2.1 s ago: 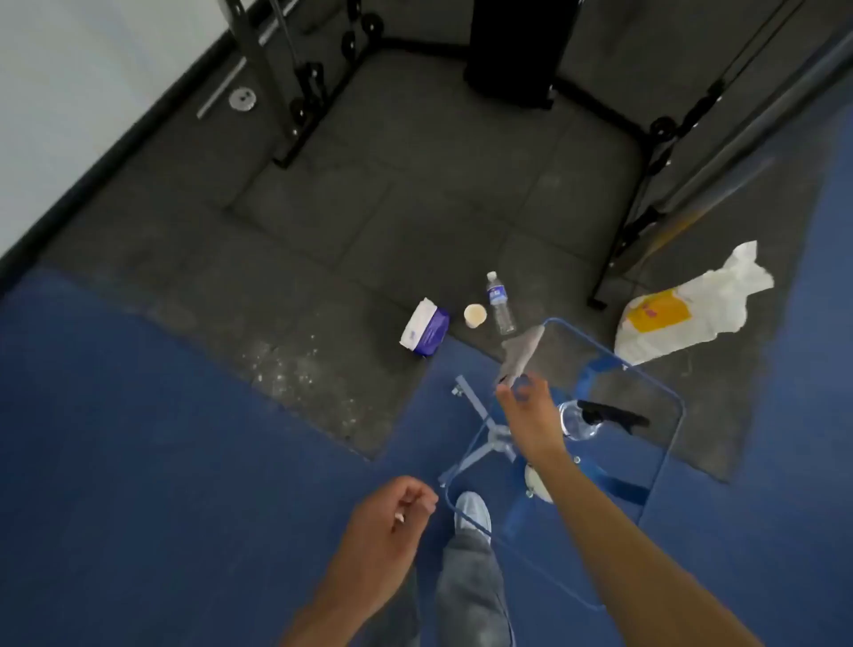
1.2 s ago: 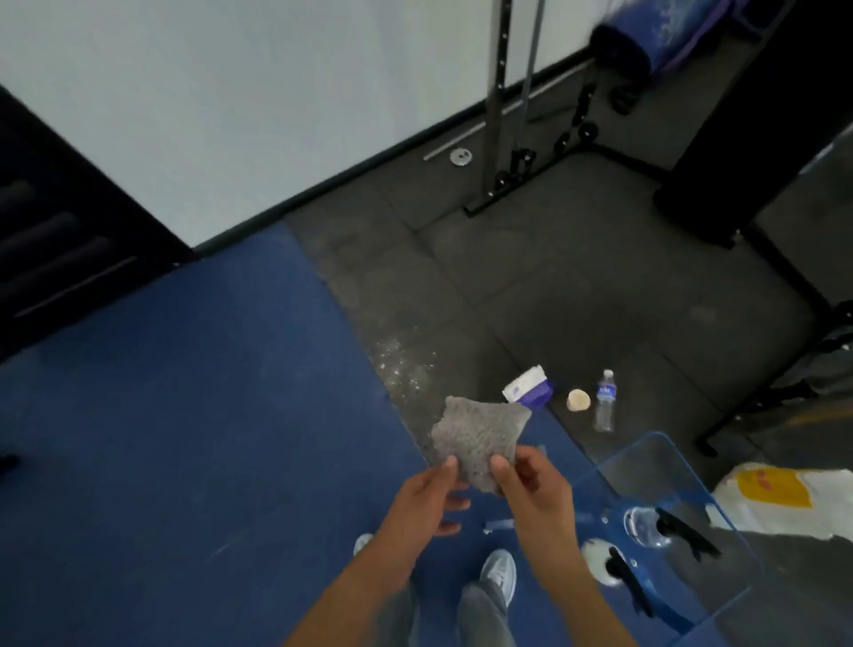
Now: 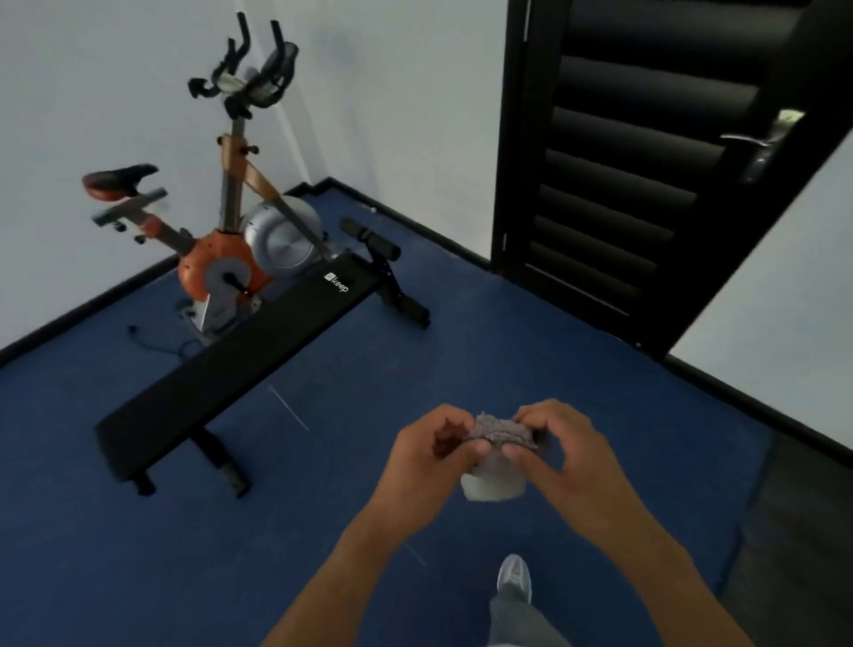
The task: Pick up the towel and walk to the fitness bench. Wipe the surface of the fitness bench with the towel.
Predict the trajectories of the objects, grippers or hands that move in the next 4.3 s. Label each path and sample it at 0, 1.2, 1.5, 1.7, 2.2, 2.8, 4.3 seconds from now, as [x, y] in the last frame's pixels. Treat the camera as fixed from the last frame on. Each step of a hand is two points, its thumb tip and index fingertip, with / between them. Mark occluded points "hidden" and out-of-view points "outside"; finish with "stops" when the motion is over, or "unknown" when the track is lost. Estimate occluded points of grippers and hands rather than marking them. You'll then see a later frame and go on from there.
small grey towel: [496, 456] [315, 188] [299, 166] [295, 157] [302, 170] [319, 220] [345, 294]
left hand: [478, 446]/[475, 443] [304, 178]/[301, 167] [280, 162]/[280, 161] [297, 153]/[277, 145] [281, 155]/[277, 157] [313, 220]/[312, 220] [334, 311]/[308, 303]
right hand: [502, 453]/[513, 445] [323, 182]/[330, 178] [305, 168]/[301, 166] [295, 164]/[301, 161] [320, 179]/[322, 179] [324, 223]/[324, 225] [354, 293]/[346, 288]

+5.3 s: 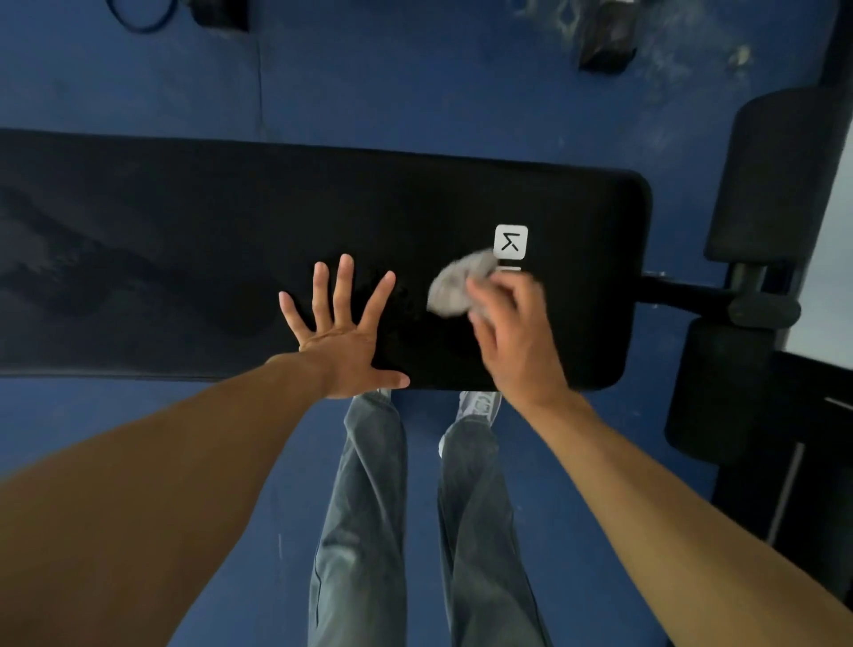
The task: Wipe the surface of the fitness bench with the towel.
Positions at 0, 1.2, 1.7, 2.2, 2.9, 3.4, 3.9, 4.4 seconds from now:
small grey towel: [462, 283] [462, 286] [437, 358] [418, 352] [358, 354] [300, 389] [263, 260] [300, 150]
left hand: [411, 387]/[387, 273] [408, 386]/[386, 273] [410, 384]/[385, 273] [390, 375]/[378, 284] [266, 362]/[231, 277] stops
right hand: [482, 311]/[475, 278] [495, 298]/[473, 276] [464, 376]/[440, 357] [436, 386]/[427, 352] [389, 353]/[361, 339] [321, 400]/[299, 387] [298, 286]/[274, 258] [313, 197]/[302, 152]

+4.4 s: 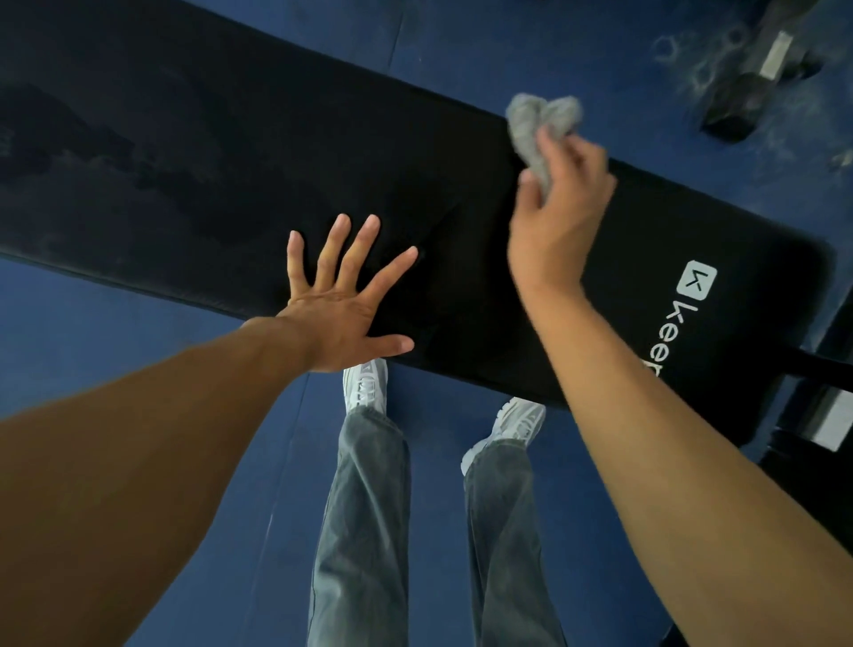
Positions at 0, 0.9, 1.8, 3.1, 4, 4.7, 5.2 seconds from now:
small grey towel: [541, 129] [530, 274] [345, 304] [377, 194] [275, 161] [192, 13] [232, 16]
left hand: [409, 344]/[411, 249] [336, 299]/[326, 203] [277, 297]/[224, 162] [269, 284]/[229, 169] [138, 260]/[64, 143] [132, 263]/[58, 142] [133, 263]/[54, 141]
right hand: [530, 181]/[540, 132] [542, 309]/[564, 256] [368, 322]/[360, 296] [376, 220]/[399, 180] [294, 192]/[290, 152] [216, 57]/outside [248, 46]/outside

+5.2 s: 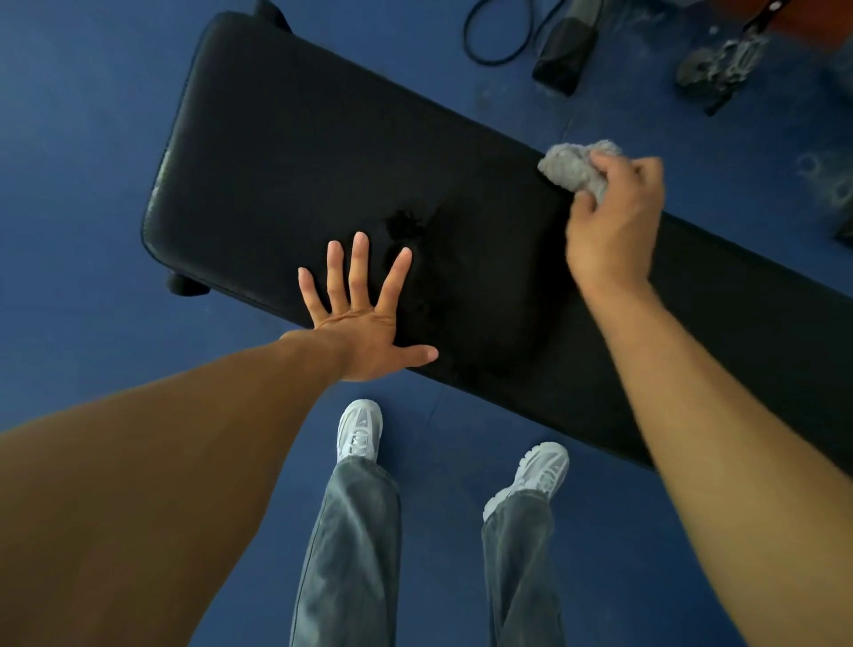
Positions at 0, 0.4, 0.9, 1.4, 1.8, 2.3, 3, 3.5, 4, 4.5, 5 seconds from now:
small grey towel: [577, 168] [545, 323] [495, 303] [461, 226] [344, 291] [280, 214] [321, 138] [305, 248] [280, 162] [235, 149] [199, 137]
left hand: [438, 355]/[405, 251] [421, 353]/[403, 255] [285, 270]/[236, 177] [286, 283]/[248, 183] [285, 284]/[236, 175] [285, 285]/[240, 177] [274, 289]/[243, 183] [200, 273]/[200, 182] [205, 272]/[191, 165] [202, 274]/[154, 185] [194, 269]/[153, 178]
right hand: [587, 193]/[597, 154] [551, 358]/[555, 322] [498, 330]/[510, 298] [472, 253]/[474, 222] [378, 301]/[353, 280] [311, 238]/[294, 206] [342, 167]/[335, 129] [324, 279]/[313, 242] [295, 193]/[293, 158] [258, 176]/[247, 153] [222, 157]/[215, 131]

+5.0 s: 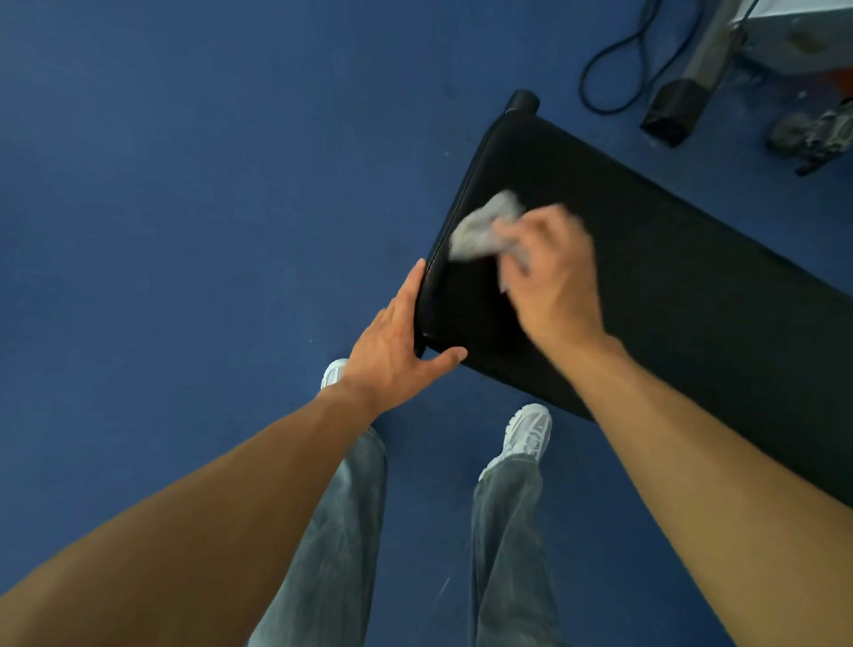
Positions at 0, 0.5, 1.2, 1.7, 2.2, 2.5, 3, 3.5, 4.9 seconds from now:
small grey towel: [486, 229] [446, 310] [467, 311] [395, 285] [444, 165] [491, 122] [603, 150] [778, 245] outside
left hand: [464, 351]/[418, 260] [454, 367]/[407, 292] [445, 358]/[406, 279] [392, 342]/[407, 335] [464, 237]/[466, 192] [507, 192]/[485, 148] [566, 175]/[553, 128] [696, 215]/[670, 175] outside
right hand: [511, 251]/[502, 225] [465, 338]/[450, 306] [474, 349]/[477, 308] [407, 317]/[399, 285] [467, 171]/[469, 157] [525, 127]/[518, 108] [629, 159]/[615, 140] [800, 242]/[781, 250] outside

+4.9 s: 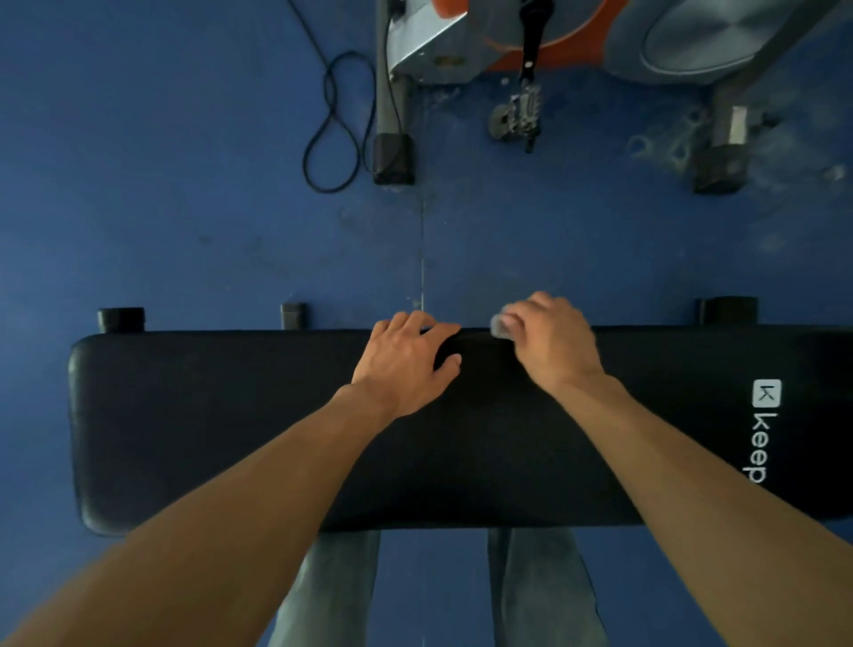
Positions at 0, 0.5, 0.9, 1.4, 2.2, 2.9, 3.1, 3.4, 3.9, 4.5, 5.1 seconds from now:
small grey towel: [504, 326] [712, 317] outside outside [756, 525] [593, 529] [568, 533] [517, 530] [485, 526] [272, 540] [250, 543]
left hand: [458, 352]/[453, 319] [652, 355]/[636, 317] [770, 377]/[765, 328] [789, 400]/[809, 352] [740, 370]/[747, 330] [460, 415]/[488, 371] [425, 414]/[449, 368] [424, 413]/[440, 361] [423, 405]/[437, 362] [253, 402]/[283, 357] [239, 566]/[245, 598]
right hand: [510, 317]/[509, 317] [730, 315]/[723, 320] outside outside [754, 525]/[751, 519] [585, 527]/[585, 529] [562, 528]/[567, 543] [512, 528]/[514, 526] [476, 529]/[477, 528] [272, 534]/[272, 540] [243, 547]/[249, 546]

